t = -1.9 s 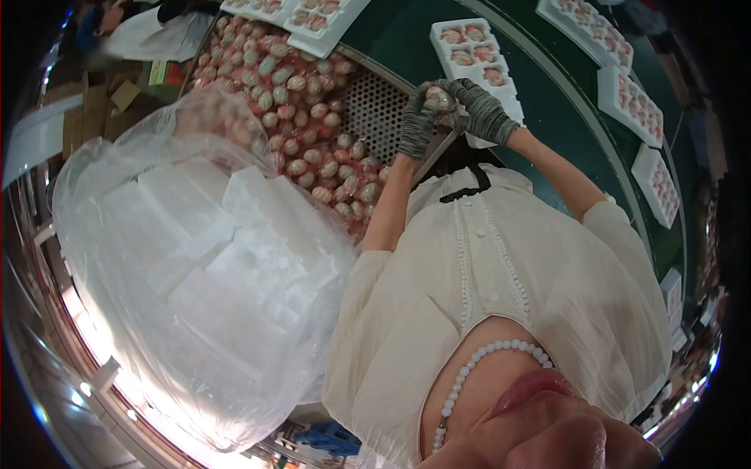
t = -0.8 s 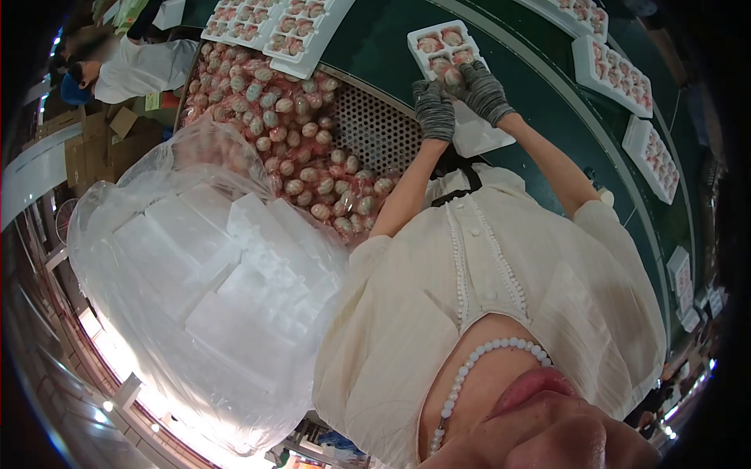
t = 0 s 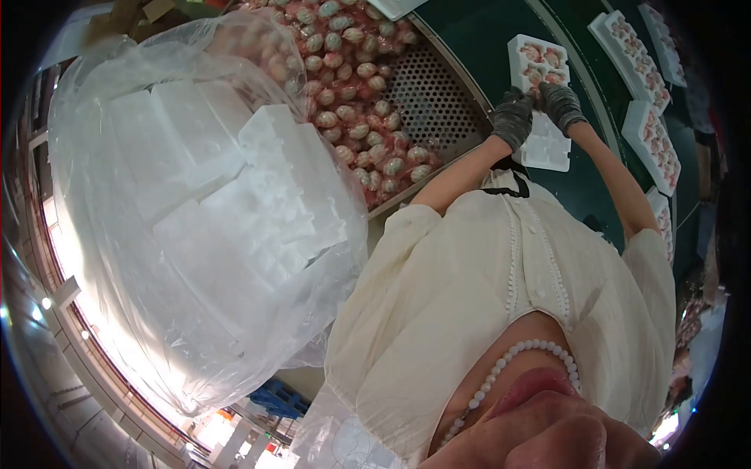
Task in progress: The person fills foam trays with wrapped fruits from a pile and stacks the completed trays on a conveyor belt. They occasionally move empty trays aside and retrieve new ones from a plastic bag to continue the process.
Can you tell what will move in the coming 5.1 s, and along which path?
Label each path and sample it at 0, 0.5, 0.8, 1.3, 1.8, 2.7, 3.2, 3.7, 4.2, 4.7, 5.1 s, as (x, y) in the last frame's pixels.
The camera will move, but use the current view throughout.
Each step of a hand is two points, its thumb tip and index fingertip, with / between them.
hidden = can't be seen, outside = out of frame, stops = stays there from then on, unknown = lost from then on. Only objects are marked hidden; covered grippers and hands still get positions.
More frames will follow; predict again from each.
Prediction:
wrapped fruit: (534, 94) (535, 102) (533, 106) (531, 111) (539, 115) (548, 132) stops
wrapped fruit: hidden hidden hidden hidden (410, 150) (554, 153) (570, 169) (569, 164) stops
left hand: (526, 110)/(531, 97) (530, 116)/(535, 104) (526, 116)/(529, 109) (424, 154)/(419, 146) (433, 157)/(427, 147) (546, 138)/(545, 133) (560, 151)/(562, 146) (554, 165)/(561, 151) (551, 166)/(558, 155) (551, 172)/(561, 165) (508, 129)/(512, 118)
right hand: (536, 101)/(542, 94) (540, 112)/(546, 107) (539, 115)/(542, 109) (533, 113)/(537, 111) (545, 125)/(549, 122) (551, 169)/(561, 149) (564, 179)/(576, 162) (563, 170)/(572, 160) (563, 162)/(573, 156) (564, 163)/(566, 156) (560, 166)/(562, 162)

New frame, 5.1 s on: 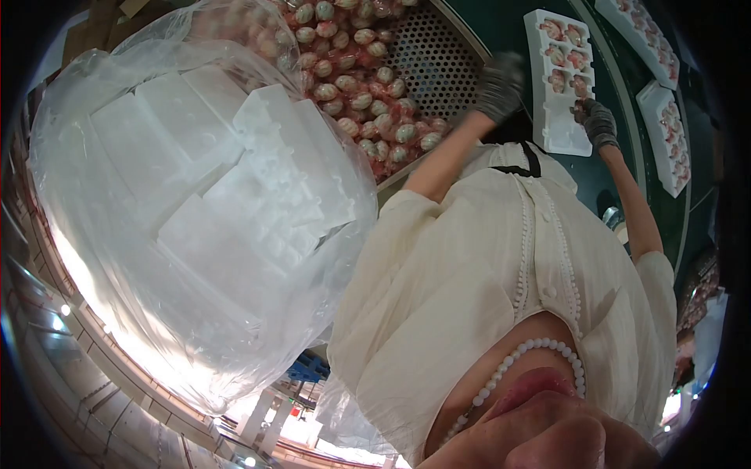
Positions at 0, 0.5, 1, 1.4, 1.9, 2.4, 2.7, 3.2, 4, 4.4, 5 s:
wrapped fruit: hidden hidden (390, 76) (412, 65) (559, 99) (571, 91) (568, 95) (555, 96) (564, 97) (565, 101) (566, 106)
wrapped fruit: hidden hidden hidden hidden hidden hidden hidden hidden (396, 83) (491, 75) (593, 141)
left hand: (516, 75)/(518, 63) (388, 121)/(389, 114) (403, 82)/(388, 68) (416, 66)/(418, 65) (557, 91)/(558, 92) (557, 88)/(551, 79) (556, 102)/(554, 90) (511, 89)/(509, 75) (415, 94)/(407, 78) (481, 78)/(485, 67) (577, 127)/(575, 120)
right hand: (578, 111)/(580, 107) (578, 110)/(581, 101) (581, 109)/(584, 102) (582, 106)/(586, 98) (565, 106)/(569, 88) (572, 100)/(583, 90) (567, 101)/(575, 92) (555, 103)/(559, 92) (567, 109)/(569, 97) (549, 113)/(558, 82) (591, 152)/(609, 136)

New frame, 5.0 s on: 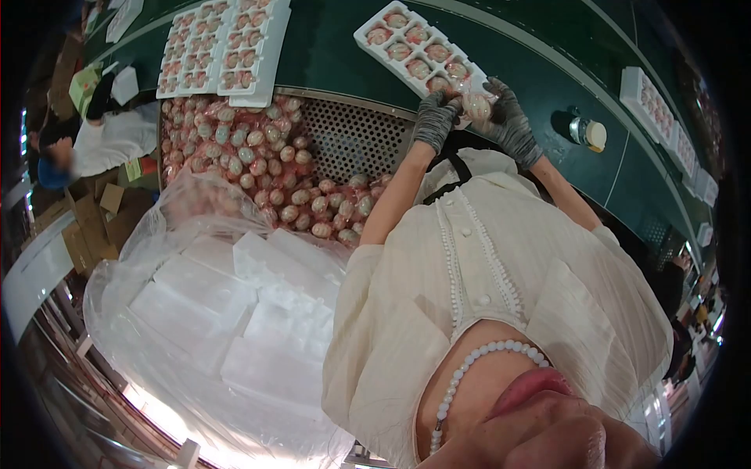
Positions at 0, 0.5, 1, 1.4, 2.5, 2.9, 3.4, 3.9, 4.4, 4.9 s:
wrapped fruit: (475, 107) (481, 90) (476, 91) (478, 91) (484, 96) (484, 96) (484, 96) (484, 96) (487, 97) (490, 98)
wrapped fruit: hidden hidden hidden hidden (420, 125) (461, 123) (464, 119) (472, 115) (472, 118) (470, 111)
left hand: (460, 103)/(456, 96) (473, 94)/(469, 89) (473, 112)/(469, 98) (416, 114)/(410, 102) (405, 121)/(409, 113) (444, 119)/(444, 122) (462, 130)/(454, 116) (468, 124)/(467, 116) (471, 128)/(468, 119) (448, 107)/(429, 95)
right hand: (477, 121)/(486, 86) (488, 98)/(492, 82) (486, 96)/(485, 84) (480, 100)/(480, 88) (434, 118)/(426, 102) (478, 112)/(479, 100) (472, 125)/(471, 107) (480, 119)/(476, 107) (482, 121)/(480, 114) (477, 69)/(479, 66)

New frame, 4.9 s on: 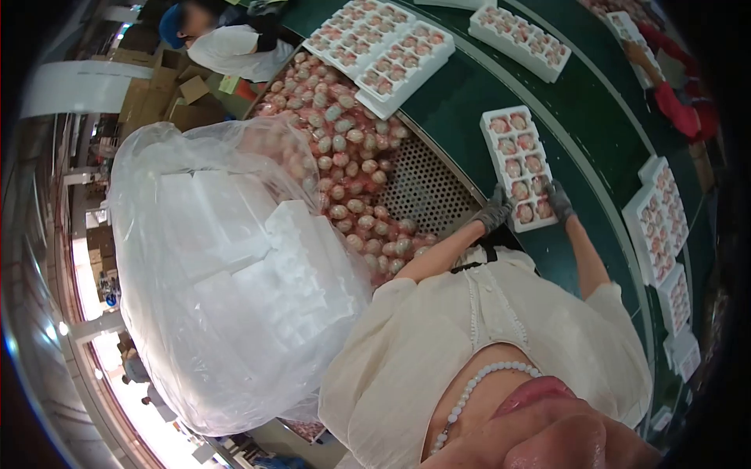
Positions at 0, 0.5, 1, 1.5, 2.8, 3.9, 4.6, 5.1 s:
white foam tray with wrapped fruits: (520, 166) (477, 117) (442, 84) (425, 65) (435, 71) stops
wrapped fruit: (513, 168) (468, 107) (438, 69) (416, 46) hidden hidden hidden hidden
wrapped fruit: (540, 184) (478, 135) (441, 94) hidden hidden hidden hidden hidden
wrapped fruit: (520, 190) (457, 124) (422, 82) (398, 58) hidden hidden hidden hidden
wrapped fruit: (544, 209) (466, 155) (424, 110) (397, 84) hidden hidden hidden hidden
wrapped fruit: (524, 213) (448, 143) (410, 95) (383, 69) hidden hidden hidden hidden
empty white foam tray: (307, 260) (307, 260) (307, 260) (308, 263) (442, 194) (448, 198) (511, 203) (519, 190)
flat white foam lid: hidden hidden (274, 308) (274, 308) (274, 308) (288, 324) (275, 333) (487, 190)
left hand: (512, 199)/(501, 185) (434, 147)/(425, 140) (384, 226)/(382, 225) (313, 262)/(287, 261) (259, 283)/(236, 299) (283, 315)/(283, 318) (302, 328)/(277, 312) (487, 192)/(478, 178)
right hand: (545, 183)/(547, 183) (482, 134)/(489, 142) (439, 97)/(447, 111) (411, 72)/(425, 83) (460, 166)/(451, 168) (472, 171)/(457, 174) (559, 195)/(536, 188) (558, 180)/(552, 166)

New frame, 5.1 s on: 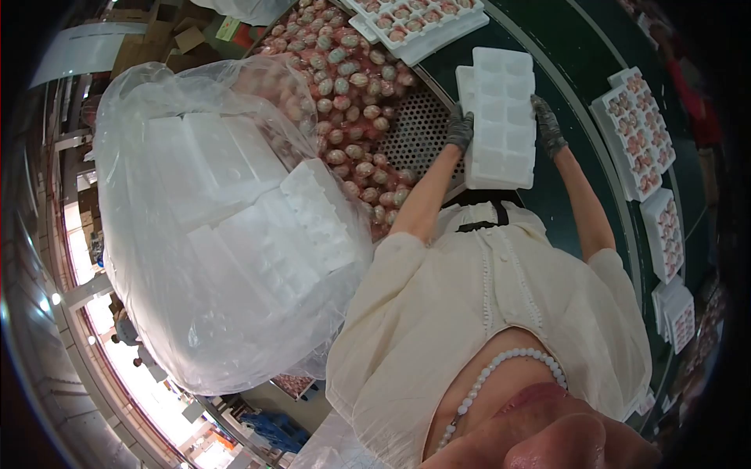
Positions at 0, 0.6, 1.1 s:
empty white foam tray: (502, 117) (522, 140) (518, 141)
flat white foam lid: (474, 120) (504, 148) (500, 149)
left hand: (471, 114)/(463, 104) (490, 126)/(488, 126) (395, 114)/(380, 109)
right hand: (534, 100)/(530, 93) (536, 128)/(549, 119) (545, 132)/(555, 114)

